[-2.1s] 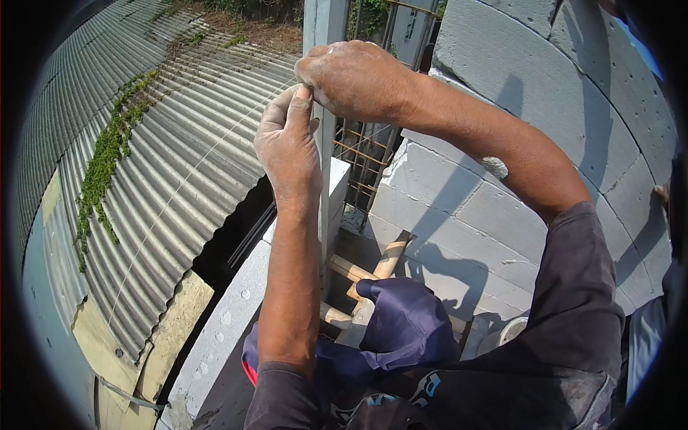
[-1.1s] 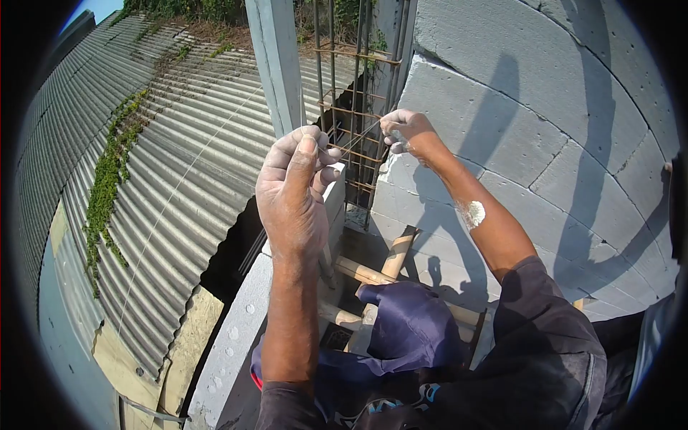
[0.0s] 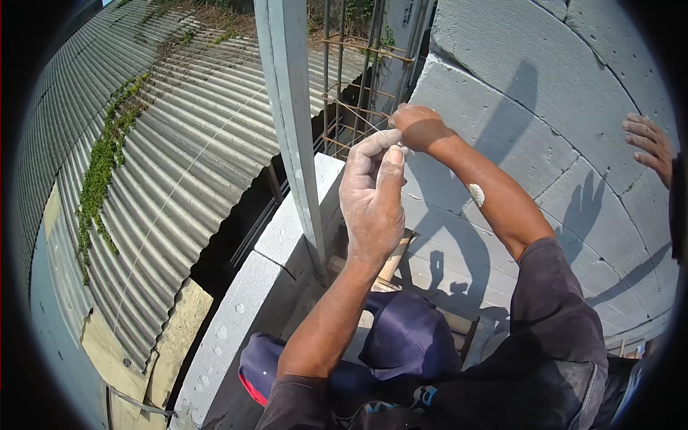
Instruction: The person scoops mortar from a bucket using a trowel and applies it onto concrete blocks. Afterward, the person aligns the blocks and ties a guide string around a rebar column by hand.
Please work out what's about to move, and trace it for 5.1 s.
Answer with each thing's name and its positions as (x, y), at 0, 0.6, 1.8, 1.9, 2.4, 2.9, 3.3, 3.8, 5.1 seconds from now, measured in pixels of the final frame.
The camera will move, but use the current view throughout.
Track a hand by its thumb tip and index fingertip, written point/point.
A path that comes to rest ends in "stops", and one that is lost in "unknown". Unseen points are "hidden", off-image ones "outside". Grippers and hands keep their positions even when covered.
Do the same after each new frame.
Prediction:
thin white guide string: (204, 149) (221, 130) (217, 83) (218, 79) (225, 70) (261, 37) (259, 44) (260, 81) (273, 65)
left hand: (395, 154)/(394, 138) (382, 165)/(382, 152) (429, 19)/(421, 15) (429, 18)/(421, 14) (427, 29)/(415, 29) (415, 35)/(401, 32) (411, 51)/(396, 48) (395, 52)/(386, 54) (417, 52)/(410, 52)
right hand: (402, 126)/(400, 125) (369, 115)/(372, 114) (415, 86)/(409, 80) (421, 85)/(420, 73) (401, 90)/(419, 74) (388, 83)/(413, 72) (392, 86)/(417, 75) (394, 91)/(411, 79) (414, 87)/(419, 82)

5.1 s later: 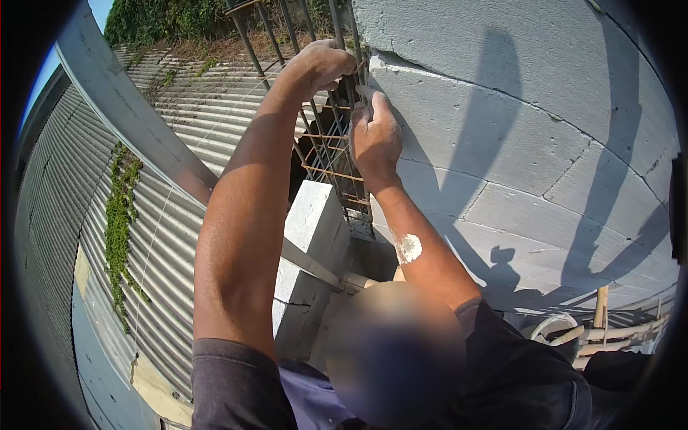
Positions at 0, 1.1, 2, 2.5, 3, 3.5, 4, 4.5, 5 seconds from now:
thin white guide string: (202, 140) (205, 145) (319, 185) (324, 187) (330, 184) (342, 179) (329, 180) (314, 185) (315, 184)
left hand: (354, 61)/(348, 62) (357, 59)/(357, 52) (353, 49)/(345, 50) (353, 55)/(346, 53) (368, 65)/(352, 60) (358, 70)/(353, 65) (360, 60)/(325, 45) (345, 64)/(328, 66) (334, 56)/(330, 58)
right hand: (360, 107)/(368, 96) (359, 113)/(367, 102) (361, 111)/(366, 95) (364, 114)/(365, 102) (372, 113)/(376, 96) (381, 110)/(385, 97) (372, 114)/(374, 98) (355, 109)/(358, 93) (361, 112)/(364, 94)

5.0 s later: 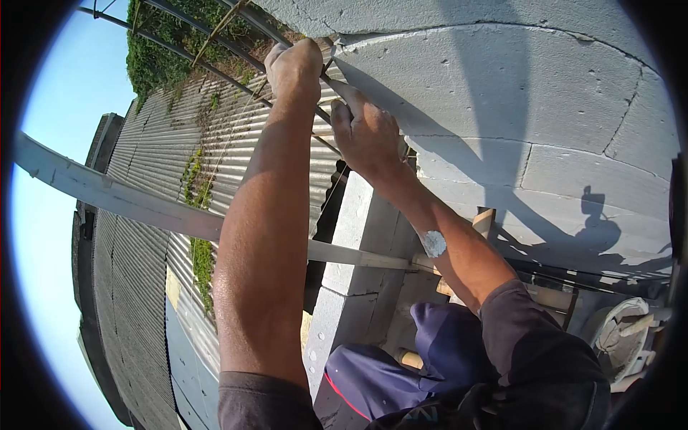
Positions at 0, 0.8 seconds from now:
thin white guide string: (333, 187) (201, 275)
left hand: (305, 55)/(305, 57) (236, 112)/(244, 108)
right hand: (341, 107)/(339, 86) (304, 141)/(313, 101)

